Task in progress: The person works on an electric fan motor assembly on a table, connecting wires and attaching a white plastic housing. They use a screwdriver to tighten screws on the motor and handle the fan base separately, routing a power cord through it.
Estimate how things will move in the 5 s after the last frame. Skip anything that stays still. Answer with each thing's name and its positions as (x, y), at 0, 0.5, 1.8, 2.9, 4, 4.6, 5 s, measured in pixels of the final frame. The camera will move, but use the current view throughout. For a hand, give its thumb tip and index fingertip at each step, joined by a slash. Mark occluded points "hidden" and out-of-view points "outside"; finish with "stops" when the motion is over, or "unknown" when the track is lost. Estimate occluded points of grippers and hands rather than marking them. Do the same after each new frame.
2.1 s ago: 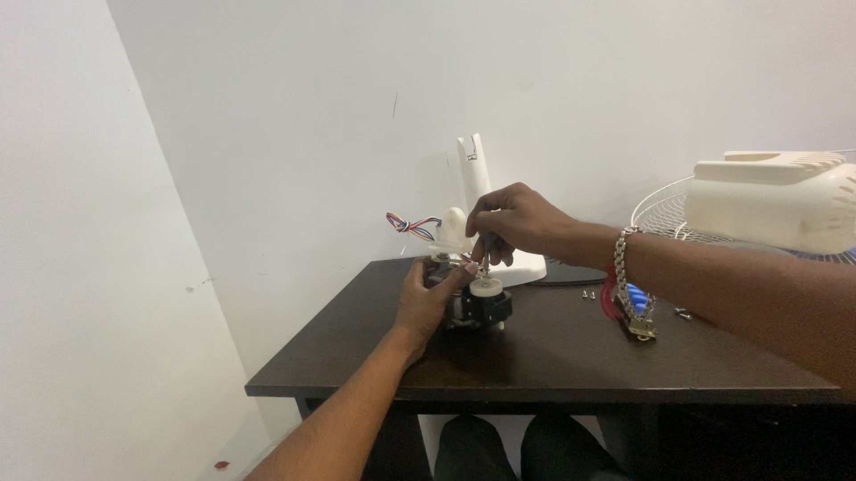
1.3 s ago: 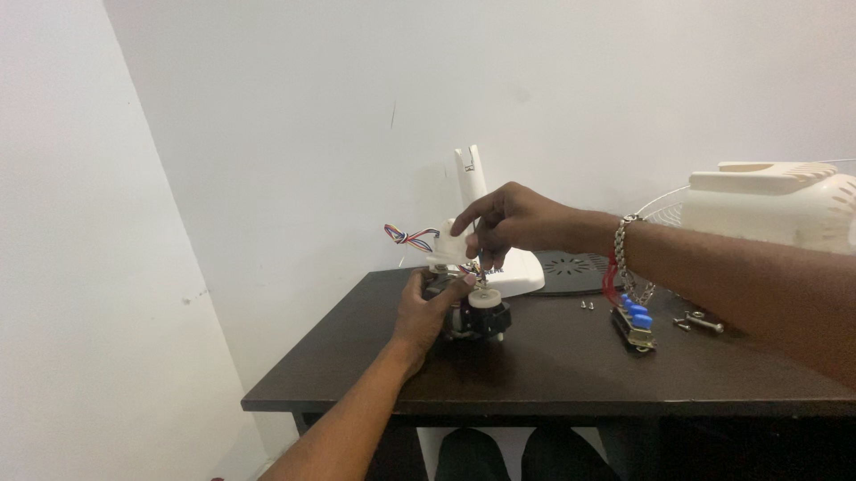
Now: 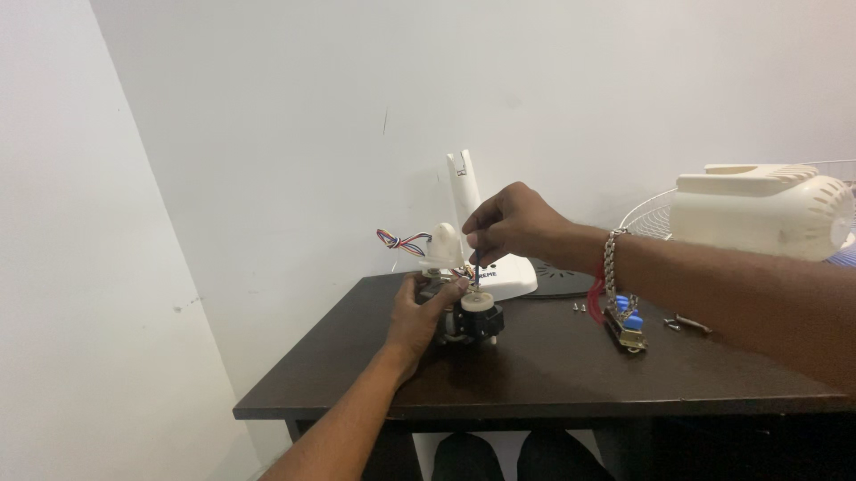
right hand: (473, 238)/(472, 234) (470, 241)/(465, 236) (472, 246)/(464, 243) (457, 246)/(472, 247) (466, 233)/(469, 230) (498, 251)/(497, 251) (486, 260)/(484, 255)

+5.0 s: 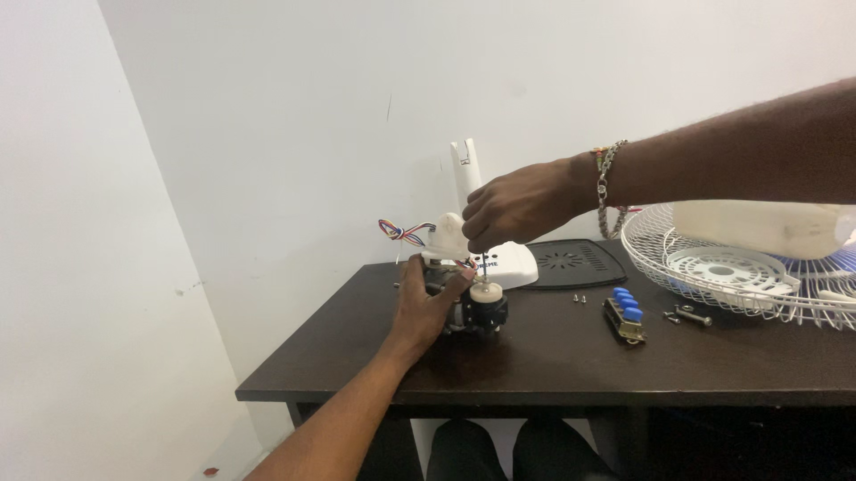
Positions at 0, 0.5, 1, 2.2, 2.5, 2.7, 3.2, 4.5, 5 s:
small blue screwdriver: (484, 261) (482, 267) (482, 265) (480, 268) (481, 270) (483, 271) (480, 277) stops
left hand: (471, 273)/(442, 264) (473, 273)/(451, 267) (470, 277)/(451, 271) (465, 273)/(454, 265) (469, 276)/(452, 266) (467, 275)/(453, 265) (468, 276)/(457, 269) (466, 274)/(461, 272) (468, 278)/(464, 279)
right hand: (491, 250)/(489, 245) (485, 250)/(480, 250) (481, 237)/(501, 239) (485, 258)/(475, 262) (484, 259)/(475, 262) (491, 245)/(494, 257) (485, 270)/(467, 268) (490, 264)/(479, 259) (488, 256)/(510, 254)

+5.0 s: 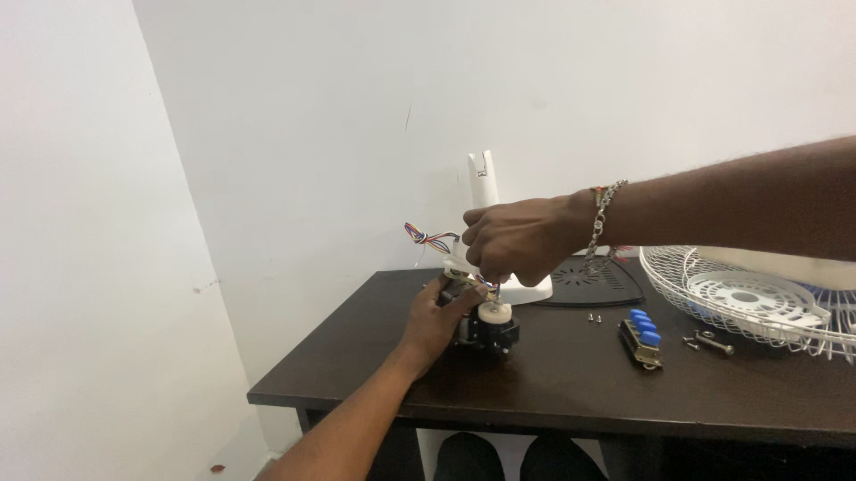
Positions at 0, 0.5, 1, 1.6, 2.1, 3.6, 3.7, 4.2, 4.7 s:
small blue screwdriver: (496, 290) (495, 290) (494, 285) (493, 294) (497, 288) (501, 265) stops
right hand: (504, 268)/(527, 266) (503, 267)/(515, 276) (488, 267)/(485, 281) (500, 285)/(494, 285) (493, 275)/(494, 287) (500, 252)/(492, 248) (498, 250)/(491, 249) (503, 259)/(501, 251) (504, 255)/(494, 252)

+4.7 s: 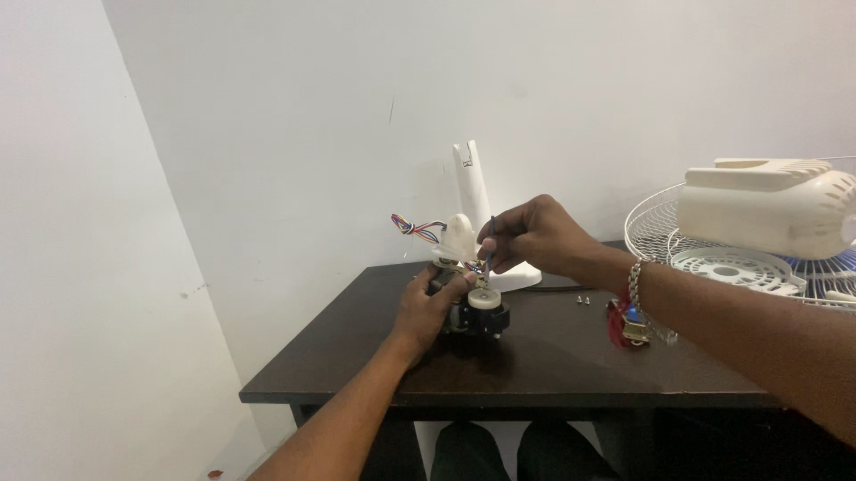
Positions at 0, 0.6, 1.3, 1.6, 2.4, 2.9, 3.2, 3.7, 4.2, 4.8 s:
right hand: (487, 245)/(478, 243) (480, 247)/(479, 252) (484, 246)/(483, 248) (486, 244)/(478, 246) (477, 243)/(471, 241) (474, 243)/(485, 244) (479, 241)/(487, 245) (481, 242)/(485, 245) (484, 248)/(490, 249) (482, 251)/(488, 260)

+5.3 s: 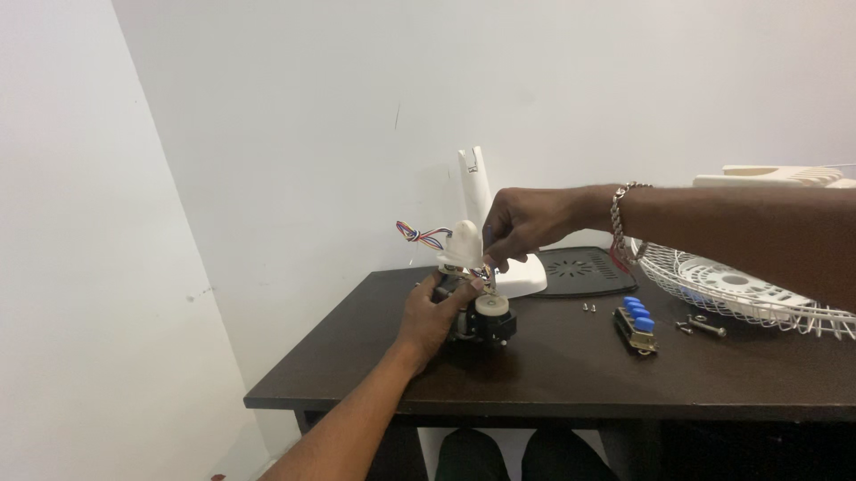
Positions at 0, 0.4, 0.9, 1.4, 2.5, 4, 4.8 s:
small blue screwdriver: (492, 274) (489, 272) (492, 273) (490, 251) (556, 328) stops
left hand: (479, 285)/(467, 279) (476, 285)/(468, 278) (478, 285)/(465, 278) (473, 279)/(469, 279) (465, 285)/(468, 275) (405, 266)/(409, 276) (451, 285)/(453, 282)
right hand: (492, 260)/(506, 266) (484, 259)/(505, 268) (485, 256)/(504, 265) (491, 241)/(500, 251) (492, 290)/(502, 287) (479, 294)/(487, 287) (484, 293)/(480, 288)

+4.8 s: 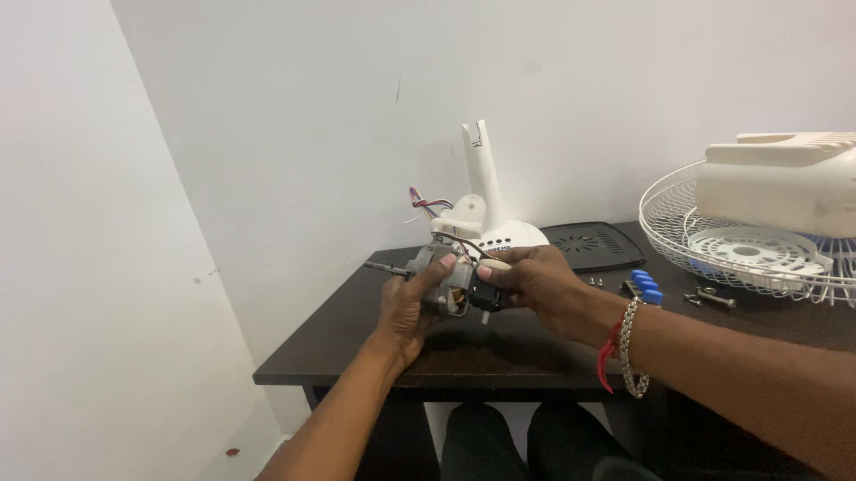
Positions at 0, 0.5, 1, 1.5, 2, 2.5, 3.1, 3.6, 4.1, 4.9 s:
fan motor assembly with white bracket and wires: (453, 271) (410, 213) (444, 243) (449, 278) (448, 288) (443, 291) (421, 289) (371, 266) (365, 252) (377, 248)
left hand: (446, 264)/(450, 262) (428, 222)/(395, 188) (451, 288)/(452, 222) (429, 319)/(460, 268) (419, 325)/(455, 273) (395, 321)/(431, 237) (429, 317)/(394, 263) (370, 285)/(347, 239) (369, 264)/(323, 226) (358, 265)/(357, 257)
right hand: (481, 272)/(477, 268) (522, 184)/(499, 216) (508, 199)/(505, 225) (503, 256)/(512, 256) (502, 264)/(508, 273) (503, 271)/(497, 276) (478, 265)/(476, 279) (531, 293)/(532, 274) (521, 306)/(528, 304) (536, 308)/(540, 303)

